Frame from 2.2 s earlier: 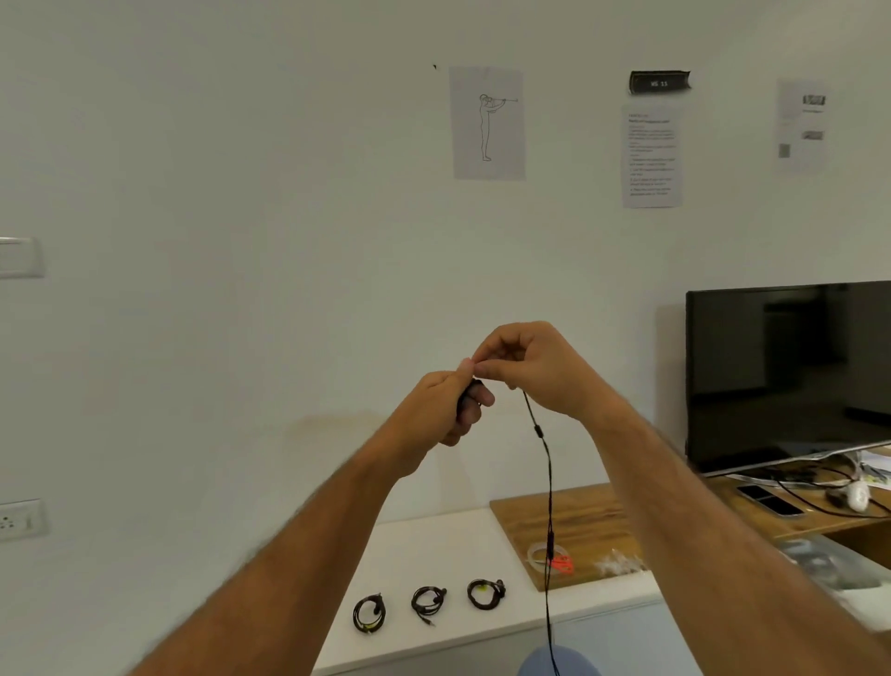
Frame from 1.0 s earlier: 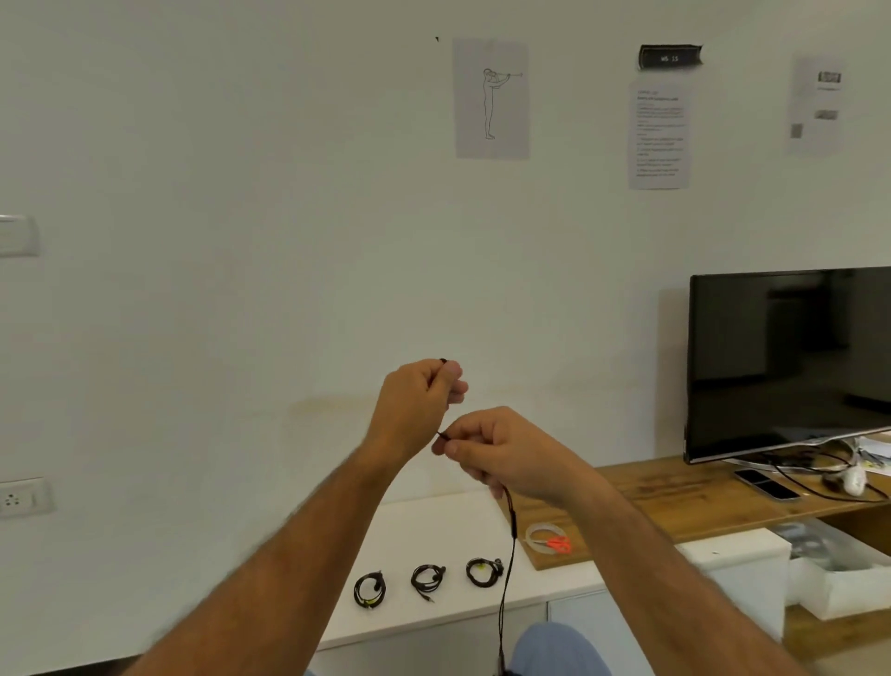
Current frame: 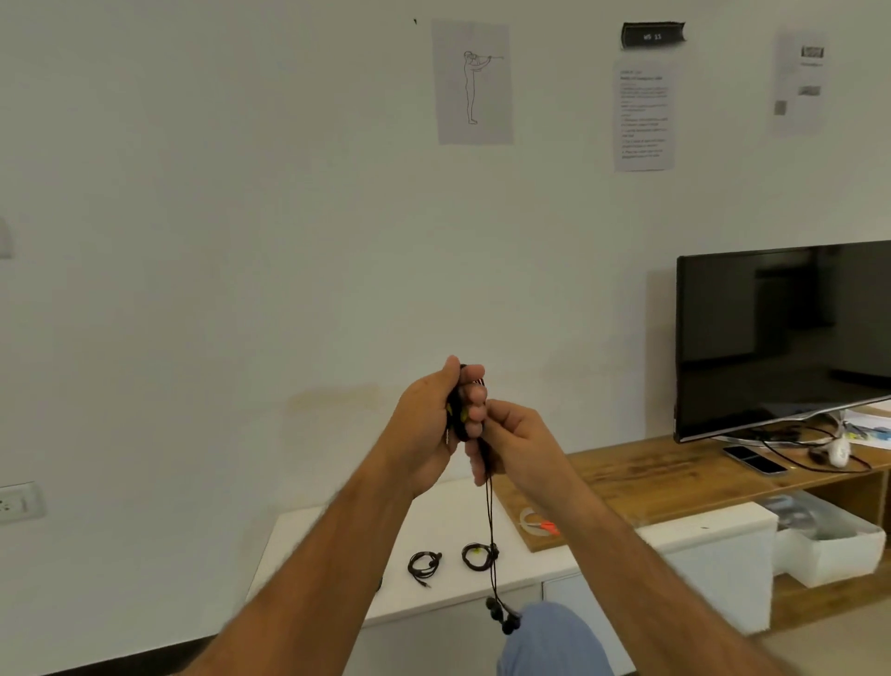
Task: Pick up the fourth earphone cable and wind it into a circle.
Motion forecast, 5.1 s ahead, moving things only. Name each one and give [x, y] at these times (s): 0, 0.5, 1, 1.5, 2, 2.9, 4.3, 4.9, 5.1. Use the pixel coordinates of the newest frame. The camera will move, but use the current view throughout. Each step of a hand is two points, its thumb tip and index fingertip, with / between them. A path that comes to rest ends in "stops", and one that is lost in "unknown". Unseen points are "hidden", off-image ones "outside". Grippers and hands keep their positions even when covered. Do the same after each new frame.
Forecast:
black earphone cable: [469, 425] [445, 450] [469, 476] [469, 482] [456, 450] [439, 444] [358, 555] [317, 600] [317, 602]
left hand: [455, 356]/[487, 377] [449, 362]/[470, 382] [480, 452]/[473, 495] [483, 424]/[482, 470] [458, 405]/[444, 435] [420, 398]/[413, 431] [334, 536]/[336, 542] [291, 575]/[287, 582] [292, 577]/[289, 585]
right hand: [473, 413]/[464, 437] [450, 461]/[439, 472] [476, 464]/[473, 469] [499, 434]/[489, 436] [485, 437]/[472, 434] [456, 432]/[439, 438] [361, 528]/[358, 524] [319, 565]/[312, 569] [321, 566]/[314, 572]

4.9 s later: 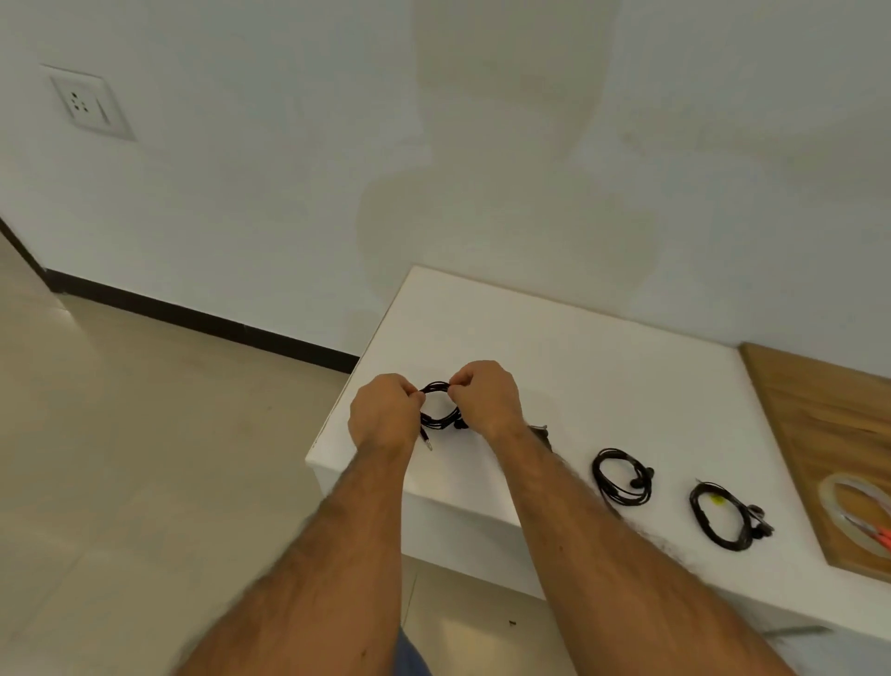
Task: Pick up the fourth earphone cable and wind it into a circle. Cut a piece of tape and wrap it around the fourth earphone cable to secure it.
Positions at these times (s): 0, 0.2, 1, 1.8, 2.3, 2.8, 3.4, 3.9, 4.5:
black earphone cable: [439, 406] [438, 407] [442, 407] [412, 400] stops
orange-handled scissors: [877, 534] [877, 534] [877, 534] [877, 534] [877, 534] [862, 533] [873, 537] outside [865, 525]
left hand: [417, 387]/[410, 391] [417, 387]/[411, 393] [422, 386]/[409, 385] [614, 402]/[605, 397] [796, 499]/[788, 484] [843, 527]/[824, 499] [867, 530]/[845, 511] [833, 504]/[837, 508] [822, 481]/[817, 495]
right hand: [458, 388]/[447, 387] [460, 389]/[448, 390] [483, 386]/[468, 390] [673, 444]/[660, 436] outside [887, 546]/[883, 518] outside outside [878, 550]/[883, 520]

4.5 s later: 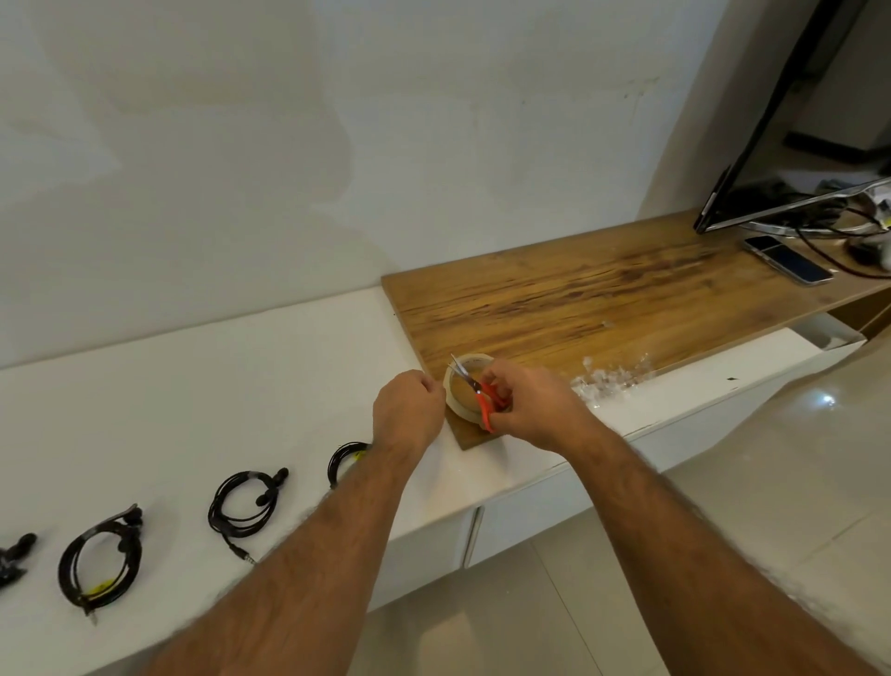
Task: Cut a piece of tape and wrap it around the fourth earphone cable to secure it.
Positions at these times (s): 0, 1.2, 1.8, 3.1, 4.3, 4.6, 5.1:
orange-handled scissors: [480, 394] [493, 437] [465, 454] [485, 393] stops
small piece of clear tape: hidden [436, 410] [444, 414] hidden [319, 437] [194, 412] [38, 440]
left hand: [427, 382]/[437, 394] [429, 414]/[431, 424] [435, 419]/[438, 423] [402, 409]/[411, 406] [227, 406]/[262, 407] [102, 449]/[167, 445] outside/[39, 483]
right hand: [482, 415]/[479, 387] [479, 428]/[476, 458] [456, 443]/[448, 468] [490, 395]/[493, 390] [292, 394]/[296, 407] [169, 434]/[169, 438] [21, 476]/[20, 476]

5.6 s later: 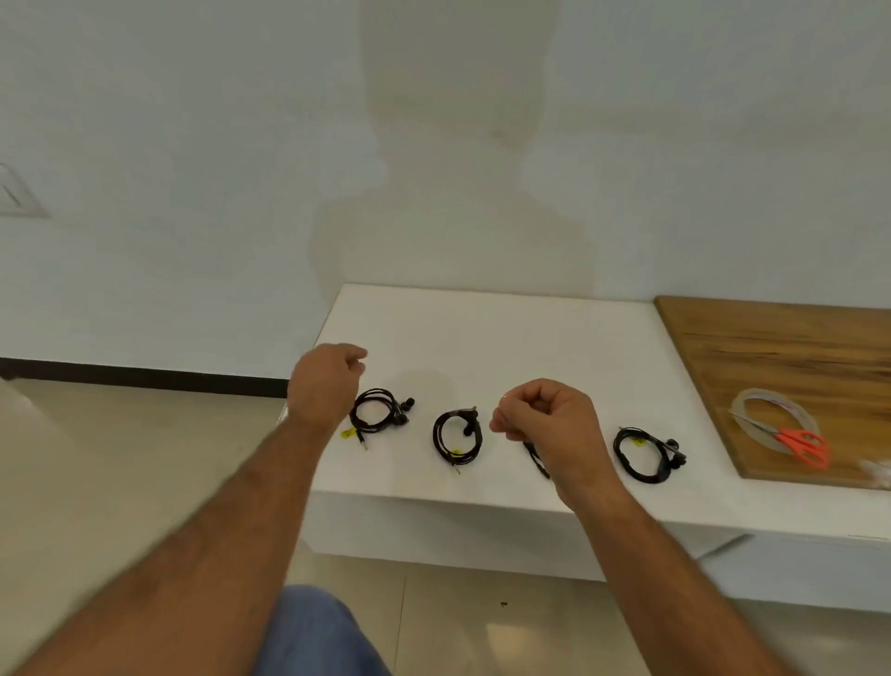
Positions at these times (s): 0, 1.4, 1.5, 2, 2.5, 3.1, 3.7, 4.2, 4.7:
black earphone cable: [376, 411] [474, 413] [511, 429] [579, 462] [575, 470] [521, 437] [546, 423] [544, 429] [526, 448]
small piece of clear tape: [494, 417] [523, 388] [539, 376] [574, 409] [570, 429] [553, 417] hidden hidden hidden
left hand: [356, 364]/[361, 353] [469, 378]/[466, 383] [510, 391]/[509, 395] [570, 424]/[581, 445] [572, 440]/[576, 460] [514, 411]/[514, 437] [517, 403]/[520, 436] [522, 401]/[524, 436] [519, 412]/[520, 437]
right hand: [504, 406]/[502, 410] [534, 380]/[533, 386] [556, 363]/[552, 367] [582, 386]/[577, 391] [574, 388]/[570, 394] [576, 421]/[567, 428] [550, 427]/[552, 444] [545, 423]/[556, 441] [541, 430]/[553, 438]

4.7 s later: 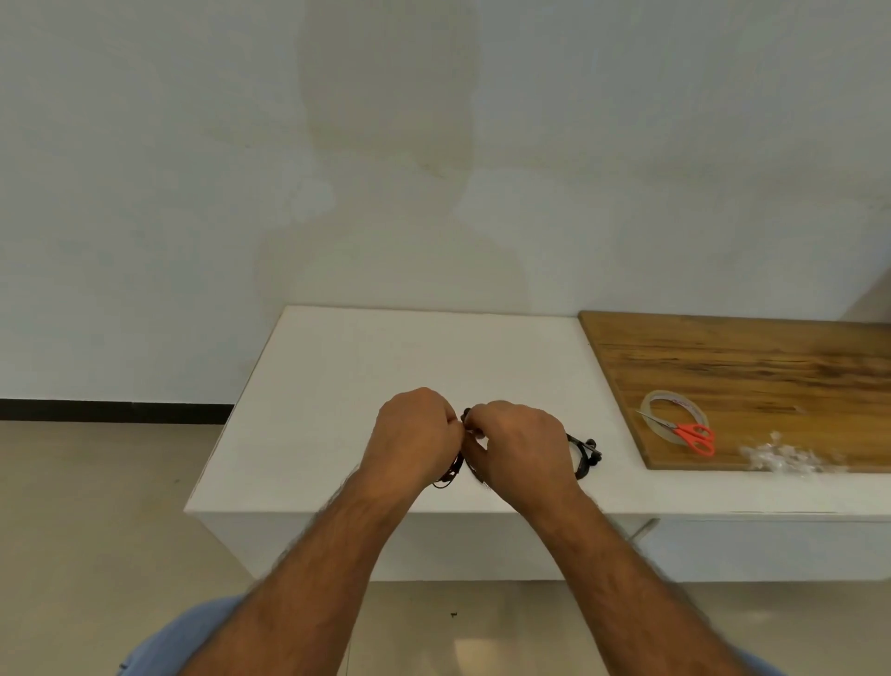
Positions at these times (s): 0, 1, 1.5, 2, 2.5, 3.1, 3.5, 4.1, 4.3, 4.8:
black earphone cable: [454, 453] [446, 470] [448, 469] [444, 479] [451, 484] [478, 494] [502, 505] [525, 519] [529, 514] [542, 515]
small piece of clear tape: hidden hidden hidden hidden hidden [493, 456] [518, 464] hidden hidden hidden
left hand: [445, 420]/[447, 443] [463, 433]/[452, 455] [458, 433]/[462, 447] [446, 433]/[457, 449] [452, 434]/[454, 442] [487, 448]/[482, 457] [520, 474]/[517, 480] [553, 490]/[535, 495] [549, 479]/[526, 482] [554, 482]/[548, 484]
right hand: [468, 436]/[478, 443] [463, 436]/[473, 441] [465, 431]/[470, 438] [459, 441]/[455, 438] [472, 434]/[464, 433] [503, 438]/[488, 442] [520, 467]/[515, 452] [537, 484]/[532, 462] [537, 476]/[532, 454] [543, 482]/[526, 460]

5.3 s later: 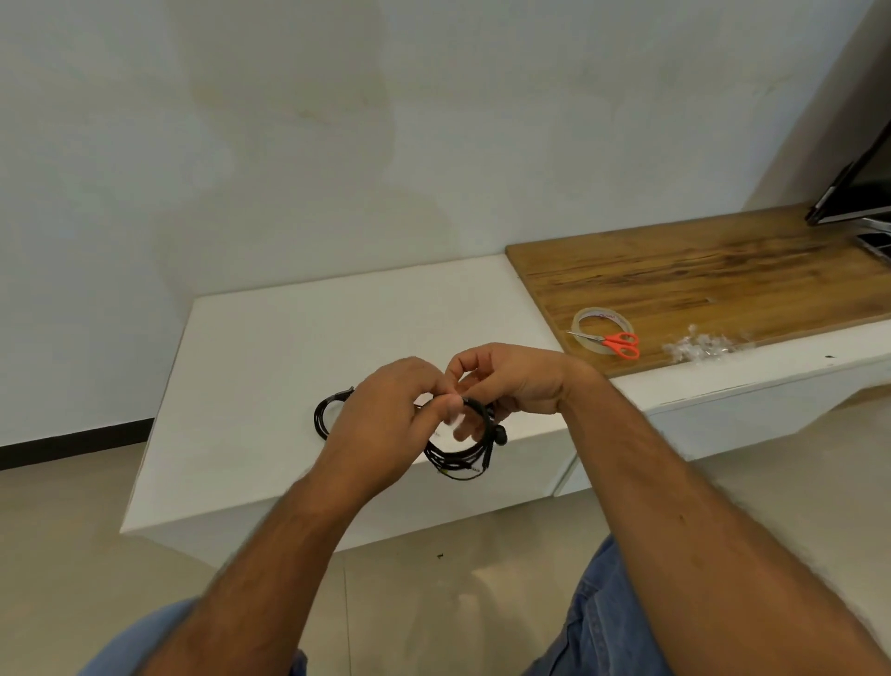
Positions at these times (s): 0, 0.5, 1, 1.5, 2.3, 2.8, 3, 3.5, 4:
black earphone cable: [461, 439] [420, 422] [395, 411] [411, 422] [436, 431] [447, 426] [443, 428] [429, 409] [393, 405]
small piece of clear tape: hidden [420, 404] [393, 380] [409, 386] hidden hidden hidden hidden hidden
left hand: [456, 391]/[455, 409] [404, 388]/[411, 405] [383, 380]/[390, 387] [402, 383]/[410, 401] [444, 403]/[441, 406] [454, 394]/[455, 397] [448, 394]/[460, 369] [427, 375]/[430, 377] [381, 374]/[384, 379]
right hand: [454, 406]/[443, 395] [433, 402]/[420, 397] [395, 387]/[389, 389] [417, 379]/[412, 389] [445, 409]/[448, 409] [445, 408]/[437, 399] [451, 398]/[443, 388] [432, 381]/[430, 386] [403, 371]/[399, 370]

